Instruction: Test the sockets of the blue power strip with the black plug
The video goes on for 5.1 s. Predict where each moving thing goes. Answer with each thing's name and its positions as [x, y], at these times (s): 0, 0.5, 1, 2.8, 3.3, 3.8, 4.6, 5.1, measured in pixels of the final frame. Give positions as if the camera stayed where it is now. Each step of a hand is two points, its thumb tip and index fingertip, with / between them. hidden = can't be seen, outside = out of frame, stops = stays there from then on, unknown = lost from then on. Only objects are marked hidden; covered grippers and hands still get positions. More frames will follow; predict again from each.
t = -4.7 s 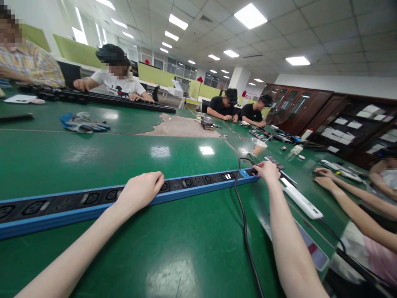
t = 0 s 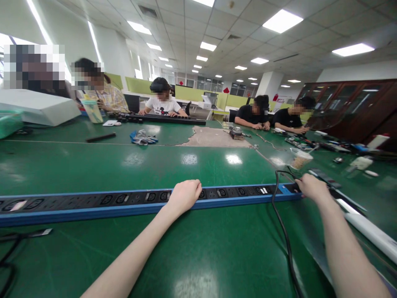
black power plug with cable: hidden [302, 182] [276, 186] [193, 191] [179, 190] [1, 215] [29, 193] [31, 201]
left hand: [202, 185]/[198, 191] [203, 185]/[199, 191] [202, 185]/[198, 192] [196, 190]/[198, 190] [129, 202]/[140, 189] [42, 196]/[56, 193] [20, 202]/[40, 192] [16, 203]/[39, 193]

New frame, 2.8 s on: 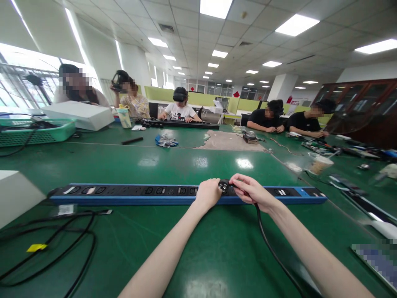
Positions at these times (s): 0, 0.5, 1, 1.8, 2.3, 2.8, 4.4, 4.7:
black power plug with cable: [223, 185] [216, 182] [121, 188] [102, 181] [102, 187] [104, 187] [101, 186] [99, 187]
left hand: [220, 187]/[221, 187] [171, 192]/[176, 183] [107, 185]/[113, 183] [93, 188]/[103, 182] stops
right hand: [235, 181]/[231, 183] [212, 178]/[205, 184] [121, 182]/[131, 186] [98, 178]/[105, 177] [98, 182]/[108, 181] [100, 182]/[111, 179] [101, 181]/[114, 177] unknown

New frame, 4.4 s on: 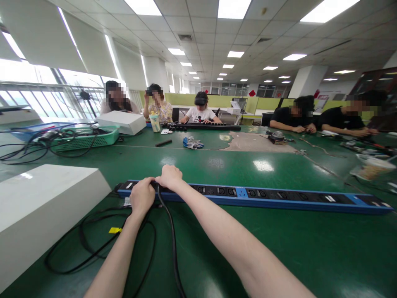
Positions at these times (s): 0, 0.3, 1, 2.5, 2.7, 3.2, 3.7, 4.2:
black power plug with cable: [156, 183] [155, 183] [154, 184] [154, 183] [155, 183] [156, 183] [156, 182] [179, 169]

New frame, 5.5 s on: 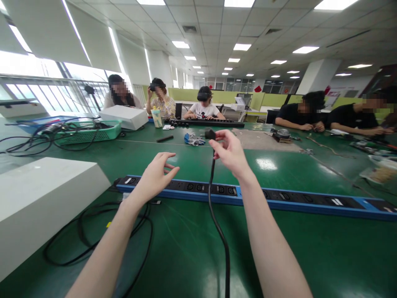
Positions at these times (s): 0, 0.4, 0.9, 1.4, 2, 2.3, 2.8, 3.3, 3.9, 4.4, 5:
black power plug with cable: [210, 135] [214, 111] [170, 174] [168, 180] stops
left hand: [179, 167]/[178, 156] [160, 169]/[162, 166] [152, 177]/[156, 177] [152, 177]/[156, 177] [152, 178]/[156, 177] [152, 177]/[156, 178] [152, 177]/[156, 178] [153, 177]/[157, 178] [152, 177]/[156, 177] [153, 177]/[157, 177] [156, 177]/[158, 179]
right hand: [211, 141]/[212, 136] [219, 115]/[218, 106] [176, 172]/[170, 171] [170, 175]/[168, 177] [169, 177]/[166, 179] [169, 178]/[168, 180] [168, 177]/[167, 178] [167, 183]/[169, 183] stops

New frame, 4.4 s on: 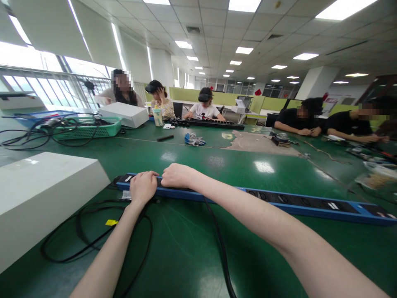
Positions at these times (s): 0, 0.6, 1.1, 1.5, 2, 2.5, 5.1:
black power plug with cable: [169, 181] [170, 180] [169, 180] [170, 180] [172, 165] [179, 180] hidden
left hand: [154, 176]/[158, 177] [157, 176]/[159, 178] [163, 177]/[162, 179] stops
right hand: [168, 180]/[170, 182] [169, 179]/[171, 182] [170, 177]/[172, 179] [171, 178]/[171, 179] [176, 167]/[174, 168] [182, 177]/[180, 179] unknown

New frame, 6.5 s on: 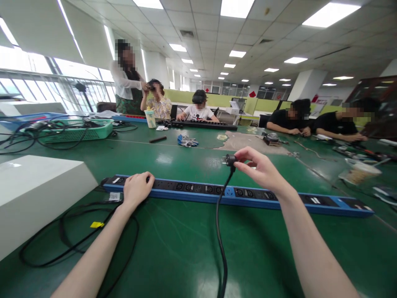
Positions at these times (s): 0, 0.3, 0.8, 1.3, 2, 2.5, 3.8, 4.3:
black power plug with cable: [230, 161] [243, 167] [204, 187] [203, 185] [202, 184] [201, 186] [197, 188] [197, 188]
left hand: [153, 176]/[152, 180] [164, 176]/[165, 176] [183, 182]/[185, 184] stops
right hand: [236, 163]/[234, 159] [246, 162]/[244, 160] [204, 181]/[207, 182] [203, 180]/[203, 181] [202, 180]/[203, 180] [200, 181]/[202, 182] [198, 182]/[199, 181] [198, 183]/[199, 181]

